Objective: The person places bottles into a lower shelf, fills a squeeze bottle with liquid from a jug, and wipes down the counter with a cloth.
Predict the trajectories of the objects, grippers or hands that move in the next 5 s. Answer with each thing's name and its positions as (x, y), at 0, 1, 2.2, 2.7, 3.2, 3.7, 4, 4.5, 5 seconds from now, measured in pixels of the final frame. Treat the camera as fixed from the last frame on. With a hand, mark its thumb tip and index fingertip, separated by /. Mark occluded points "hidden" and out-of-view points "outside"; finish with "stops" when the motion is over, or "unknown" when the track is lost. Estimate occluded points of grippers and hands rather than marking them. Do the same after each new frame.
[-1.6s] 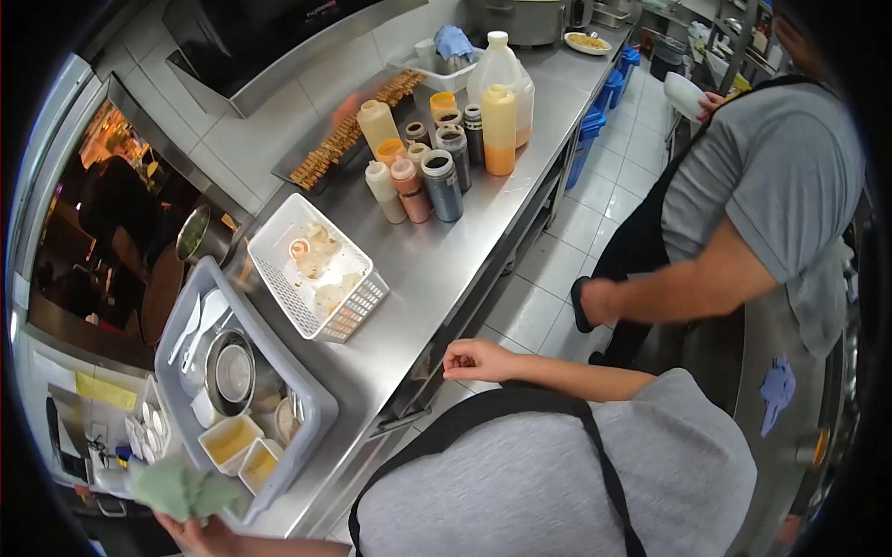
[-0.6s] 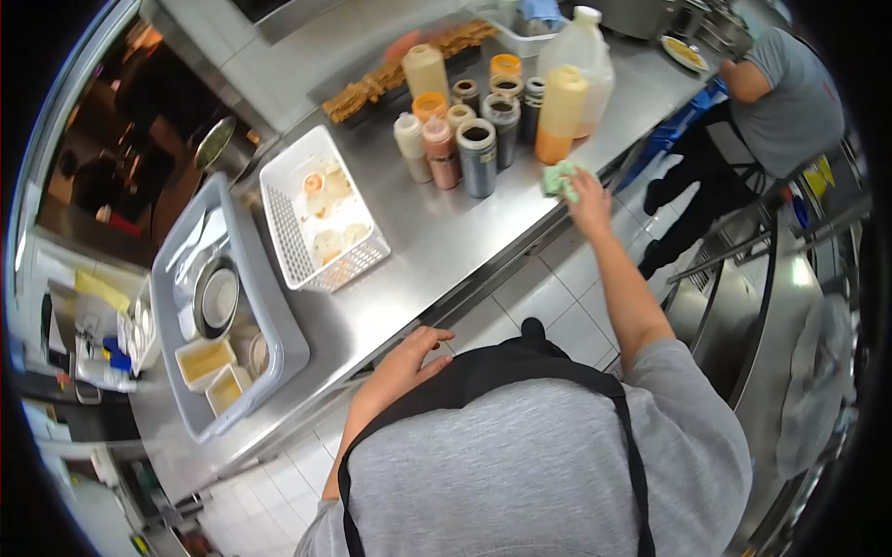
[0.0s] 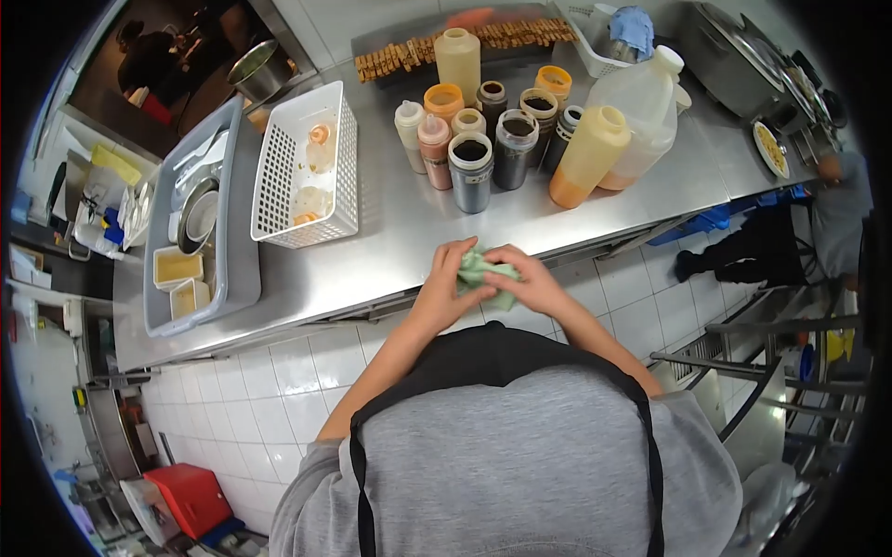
green cloth: (486, 276) (400, 227) stops
large translucent plastic jug: (637, 118) (635, 114) (771, 226) (794, 243) (727, 288) (738, 235) (718, 192) (688, 162) (689, 162)
white jug cap: (668, 60) (668, 61) (845, 230) (855, 230) (785, 247) (779, 189) (770, 148) (764, 118) (755, 84)
left hand: (486, 284)/(476, 243) (499, 142)/(509, 105) (705, 27)/(711, 0) (731, 56)/(730, 35) (779, 142)/(788, 128) (786, 195)/(777, 174) (767, 156)/(739, 137) (744, 130)/(739, 111) (749, 128)/(740, 114)
right hand: (484, 283)/(488, 260) (657, 72)/(682, 71) (834, 248)/(826, 241) (841, 249)/(832, 247) (782, 265)/(776, 270) (778, 187)/(779, 199) (756, 158)/(755, 173) (732, 134)/(729, 153) (734, 134)/(729, 152)

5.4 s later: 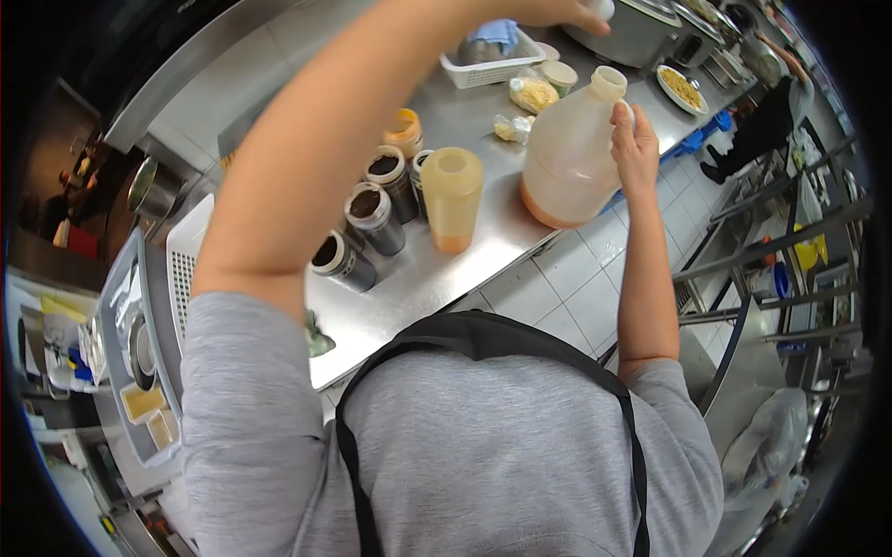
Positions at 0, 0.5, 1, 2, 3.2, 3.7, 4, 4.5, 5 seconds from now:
large translucent plastic jug: (573, 156) (583, 200) (561, 220) (571, 201) (579, 198) (582, 200) (582, 199) (585, 197) hidden
white jug cap: (604, 8) (232, 293) (275, 307) stops
left hand: (595, 27)/outside (248, 295)/(219, 285) (287, 304)/(266, 300) stops
right hand: (617, 105)/(611, 125) (531, 107)/(550, 118) (475, 150)/(518, 151) (467, 150)/(514, 144) (474, 148)/(518, 144) (476, 146)/(518, 143) stops

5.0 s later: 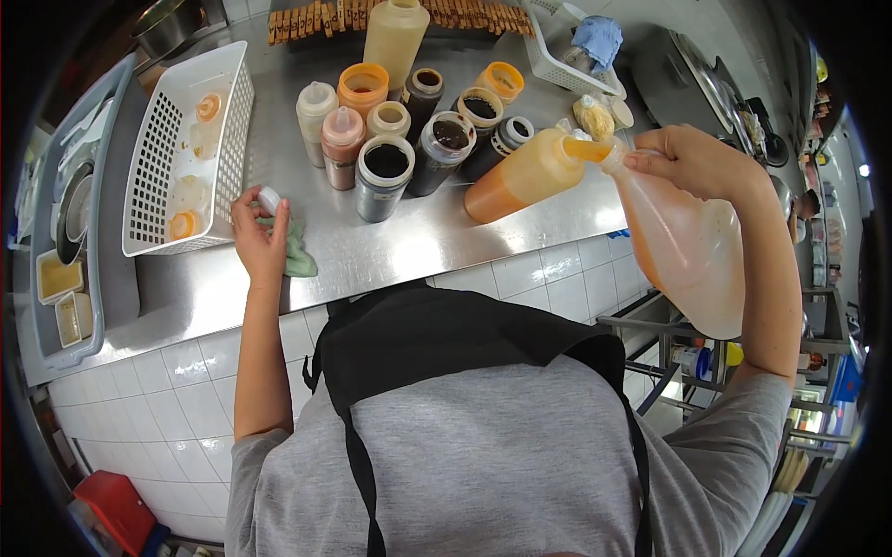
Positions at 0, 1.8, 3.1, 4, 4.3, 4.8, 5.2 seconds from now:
large translucent plastic jug: hidden (683, 242) (672, 234) (638, 192) (625, 185) stops
white jug cap: (269, 199) (268, 200) (336, 202) (667, 114) (675, 128) (683, 142) (688, 141)
left hand: (285, 202)/(261, 190) (285, 202)/(260, 189) (356, 210)/(319, 174) (669, 135)/(673, 104) (685, 151)/(681, 126) (709, 166)/(726, 166) (691, 168)/(704, 156)

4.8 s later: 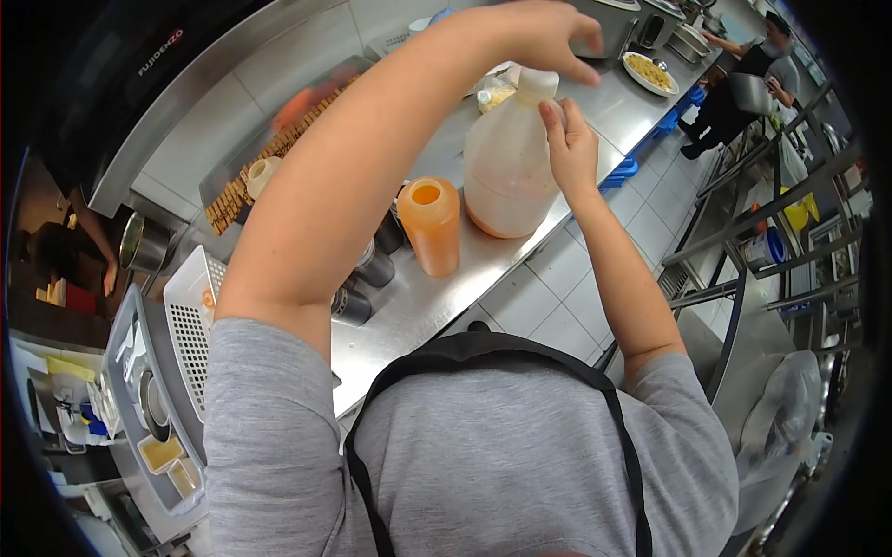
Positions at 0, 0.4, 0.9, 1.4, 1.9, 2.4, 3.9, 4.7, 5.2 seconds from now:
large translucent plastic jug: (511, 164) (511, 167) (535, 220) (578, 399) (583, 388) (566, 359) hidden hidden hidden
white jug cap: (538, 79) (537, 76) (570, 184) (588, 287) (593, 364) hidden hidden hidden hidden
small jar with a yellowish label: hidden hidden hidden hidden hidden (542, 288) (480, 292) hidden hidden
left hand: (566, 82)/(592, 61) (556, 100)/(570, 72) (592, 126)/(585, 102) (625, 362)/(635, 325) (598, 380)/(596, 353) (549, 367)/(554, 351) (466, 312)/(475, 285) unknown
right hand: (541, 105)/(547, 107) (543, 105)/(547, 109) (571, 145)/(573, 125) (642, 339)/(641, 338) (589, 373)/(594, 370) (549, 369)/(552, 370) (458, 303)/(477, 297) unknown

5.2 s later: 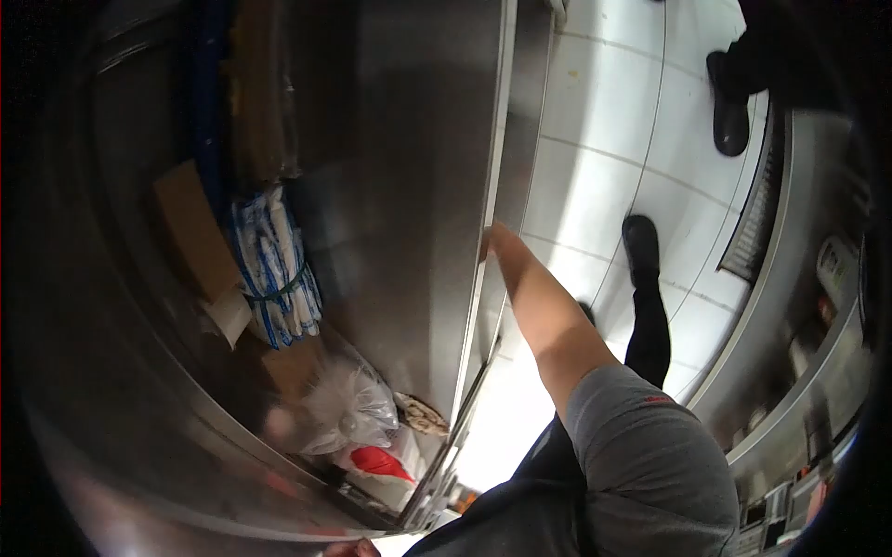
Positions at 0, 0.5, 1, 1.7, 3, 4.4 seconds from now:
green cloth: (329, 517) (329, 517) (329, 517) (352, 533) (172, 474) (157, 495)
large squeeze bottle of orange sauce: outside outside outside outside outside (63, 420)
left hand: (365, 535)/(300, 552) outside outside (333, 545)/(314, 527) (326, 544)/(310, 535) (279, 552)/(262, 535)
right hand: (464, 201)/(455, 217) (608, 311)/(614, 316) (646, 322)/(658, 299) (353, 556)/(323, 543) (121, 416)/(75, 386) (113, 425)/(48, 364)

